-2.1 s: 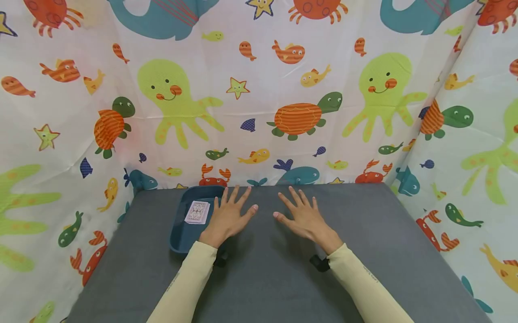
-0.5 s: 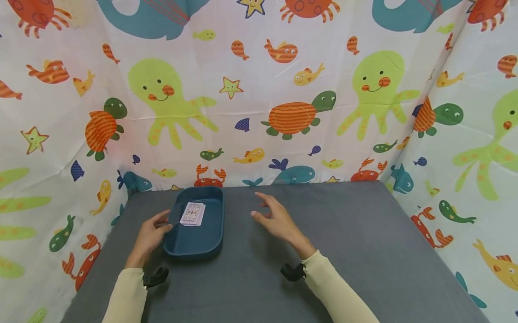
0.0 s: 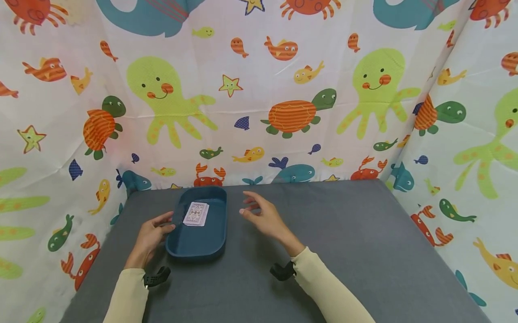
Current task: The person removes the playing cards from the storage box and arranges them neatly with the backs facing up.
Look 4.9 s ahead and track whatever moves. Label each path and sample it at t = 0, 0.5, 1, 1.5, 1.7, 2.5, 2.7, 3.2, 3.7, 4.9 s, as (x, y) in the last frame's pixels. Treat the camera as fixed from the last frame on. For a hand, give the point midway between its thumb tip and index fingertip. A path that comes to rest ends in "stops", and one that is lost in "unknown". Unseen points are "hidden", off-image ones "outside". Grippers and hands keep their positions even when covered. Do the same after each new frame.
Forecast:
red-backed playing card: (196, 214) (199, 215) (202, 214) (202, 215) (203, 215) (203, 215) (202, 214) (203, 214) (202, 212) (223, 196)
right hand: (244, 201) (228, 197) (215, 194) (206, 195) (205, 197) (207, 203) (209, 204) (210, 209) (210, 202) (232, 183)

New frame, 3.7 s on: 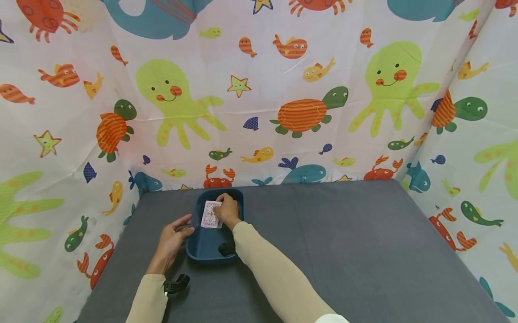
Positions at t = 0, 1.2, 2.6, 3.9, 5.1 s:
blue plastic storage box: (215, 225) (215, 225) (227, 225) stops
red-backed playing card: (212, 214) (233, 197) (273, 203) stops
left hand: (195, 220) (197, 220) (205, 221) stops
right hand: (219, 204) (241, 185) (278, 191) (280, 187) (269, 187)

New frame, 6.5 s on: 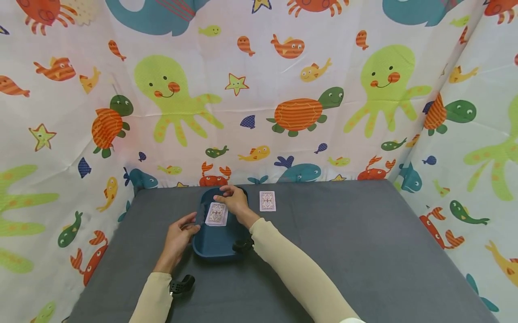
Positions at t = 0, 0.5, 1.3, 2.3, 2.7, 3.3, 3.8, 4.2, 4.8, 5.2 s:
red-backed playing card: (217, 214) (217, 214) (216, 213) (215, 211) (214, 206) (217, 198) (237, 198) (258, 199) (285, 196) (294, 194)
right hand: (220, 192) (219, 198) (223, 206) (223, 199) (223, 194) (227, 187) (246, 185) (266, 186) (292, 184) (300, 183)

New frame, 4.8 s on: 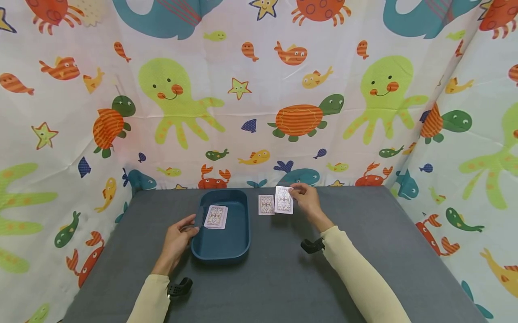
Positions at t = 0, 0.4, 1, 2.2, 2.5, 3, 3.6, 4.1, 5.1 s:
red-backed playing card: (284, 200) (293, 199) (296, 202) stops
right hand: (292, 188) (300, 187) (302, 190) (299, 192) (299, 191) (299, 187) (287, 186) (270, 186) (234, 190)

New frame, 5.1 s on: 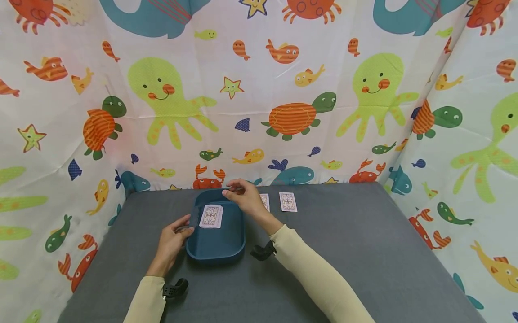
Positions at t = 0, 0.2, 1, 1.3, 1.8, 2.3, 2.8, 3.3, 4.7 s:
red-backed playing card: (211, 216) (211, 216) (211, 216) (211, 216) (211, 216) (211, 216) (211, 213) (209, 211) (215, 205)
right hand: (228, 189) (222, 189) (214, 194) (214, 198) (216, 204) (217, 209) (217, 209) (216, 201) (224, 191)

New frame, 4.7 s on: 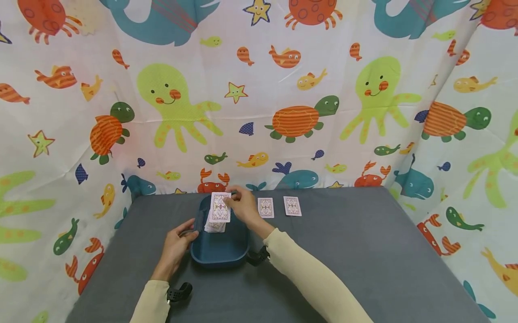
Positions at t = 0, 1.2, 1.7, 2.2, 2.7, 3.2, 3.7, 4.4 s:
red-backed playing card: (220, 207) (281, 214) (303, 212) (315, 206) stops
right hand: (228, 194) (286, 201) (309, 200) (320, 196) stops

